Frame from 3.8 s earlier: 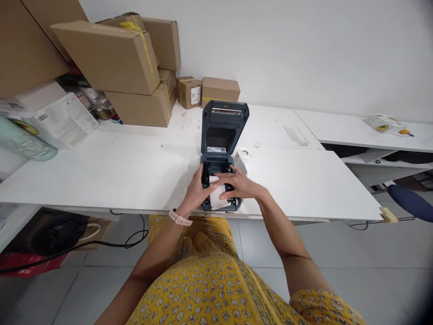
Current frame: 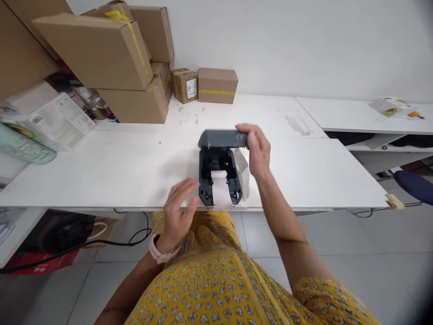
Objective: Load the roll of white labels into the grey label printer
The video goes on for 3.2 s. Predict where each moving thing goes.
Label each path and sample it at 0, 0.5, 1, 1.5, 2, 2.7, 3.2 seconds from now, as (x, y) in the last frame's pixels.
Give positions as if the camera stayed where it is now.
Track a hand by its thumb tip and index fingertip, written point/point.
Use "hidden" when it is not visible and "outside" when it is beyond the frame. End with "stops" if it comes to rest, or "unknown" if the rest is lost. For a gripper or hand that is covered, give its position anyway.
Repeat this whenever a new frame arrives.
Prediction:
left hand: (198, 198)/(201, 182) (212, 184)/(202, 173) (213, 185)/(206, 173) (223, 213)/(227, 227) (230, 211)/(233, 214) (196, 185)/(195, 179) (208, 172)/(200, 162)
right hand: (252, 132)/(236, 131) (236, 190)/(237, 175) (234, 189)/(243, 172) (239, 189)/(243, 172) (231, 191)/(226, 180) (247, 181)/(244, 150) (245, 104)/(247, 88)

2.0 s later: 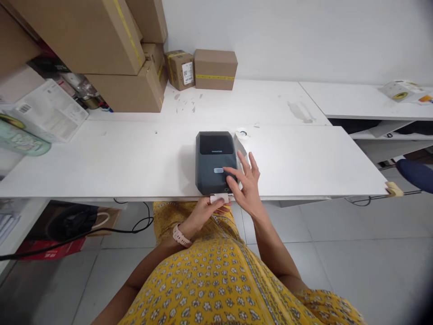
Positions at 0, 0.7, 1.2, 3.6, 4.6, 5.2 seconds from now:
grey label printer: (216, 163) (217, 159) (214, 147) (215, 144) stops
large white label roll: (242, 139) (242, 139) (242, 139) hidden (214, 156) (214, 156)
left hand: (226, 200)/(230, 203) (191, 175)/(191, 169) (204, 162)/(196, 152) (197, 162)/(196, 147) (197, 161)/(196, 147) (198, 161)/(198, 150)
right hand: (227, 179)/(222, 169) (241, 168)/(240, 137) (239, 83)/(243, 66) unknown

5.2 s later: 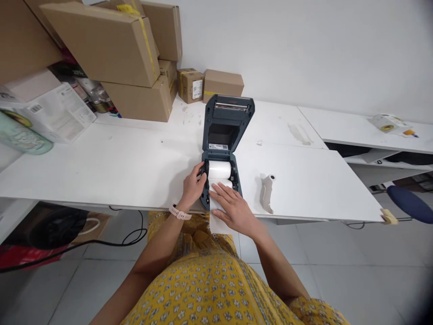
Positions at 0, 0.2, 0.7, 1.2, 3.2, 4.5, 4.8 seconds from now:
grey label printer: (222, 158) (222, 158) (222, 158) (222, 158) (222, 178) stops
left hand: (204, 174)/(204, 163) (204, 174)/(204, 163) (205, 173)/(204, 163) (205, 173)/(204, 163) (211, 191)/(206, 177) (227, 226)/(228, 224) (213, 222)/(207, 232)

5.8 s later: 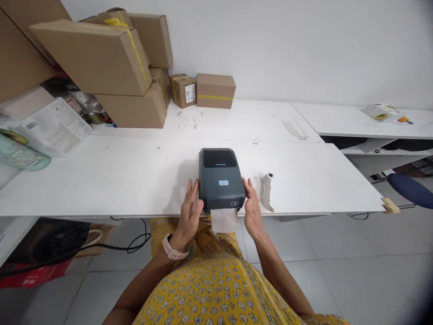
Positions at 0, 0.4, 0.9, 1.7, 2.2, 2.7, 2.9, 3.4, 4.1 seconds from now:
grey label printer: (221, 180) (218, 167) (218, 161) stops
small white label roll: (267, 182) (267, 182) (267, 182) (267, 182) (267, 182) (279, 177) (230, 180) (214, 184) (216, 184)
large white label roll: hidden (217, 173) (216, 173) (255, 156) (246, 162) stops
left hand: (201, 199)/(198, 179) (196, 171)/(195, 166) (202, 179)/(200, 169) (200, 179)/(199, 169) (201, 178)/(200, 168) (201, 178)/(201, 168) (201, 178)/(200, 168) (205, 178)/(201, 166) (212, 176)/(199, 161)
right hand: (246, 199)/(243, 178) (244, 130)/(250, 106) (215, 156)/(215, 144) (255, 164)/(246, 144) (266, 163)/(262, 154) (275, 181)/(267, 173) (236, 185)/(225, 176) (214, 184)/(212, 181) (215, 189)/(206, 170)

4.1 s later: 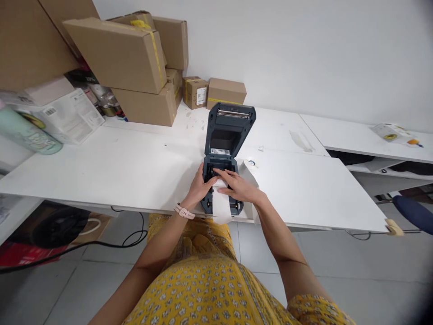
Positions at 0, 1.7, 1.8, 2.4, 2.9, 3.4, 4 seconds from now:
grey label printer: (223, 162) (225, 180) (223, 182) (223, 180) (224, 182) (224, 181) (228, 179)
small white label roll: (219, 185) hidden hidden hidden hidden hidden (225, 197)
right hand: (218, 190)/(211, 170) (245, 187)/(239, 175) (242, 199)/(233, 188) (239, 198)/(243, 182) (240, 199)/(242, 184) (231, 200)/(226, 191) (256, 191)/(256, 166)

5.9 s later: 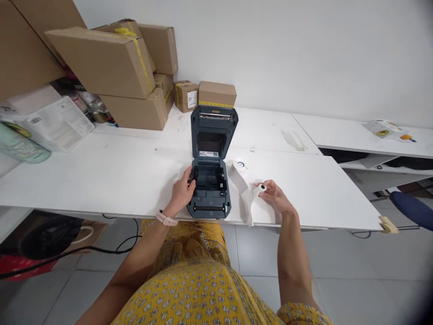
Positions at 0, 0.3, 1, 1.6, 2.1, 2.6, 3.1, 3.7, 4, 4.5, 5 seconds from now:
grey label printer: (210, 166) (210, 166) (210, 166) (210, 166) (210, 166) (210, 166) (210, 166) (210, 166) (210, 166) (211, 166) (210, 184)
large white label roll: (239, 170) (239, 170) (240, 163) (207, 176) (207, 177) (208, 179) (209, 177) (209, 177) (209, 177) (209, 177) hidden
left hand: (194, 181)/(192, 166) (194, 180)/(191, 165) (193, 180)/(189, 165) (192, 181)/(187, 164) (191, 181)/(186, 164) (192, 180)/(186, 163) (192, 180)/(187, 165) (193, 180)/(189, 167) (203, 194)/(189, 177) (204, 205)/(186, 184) (191, 197)/(182, 183)
right hand: (261, 194)/(264, 187) (258, 176)/(258, 160) (237, 170)/(232, 162) (207, 188)/(203, 171) (207, 189)/(203, 172) (204, 189)/(203, 175) (197, 223)/(196, 198) (196, 224)/(195, 201) (209, 220)/(202, 202) (238, 101)/(223, 108) (225, 196)/(234, 181)

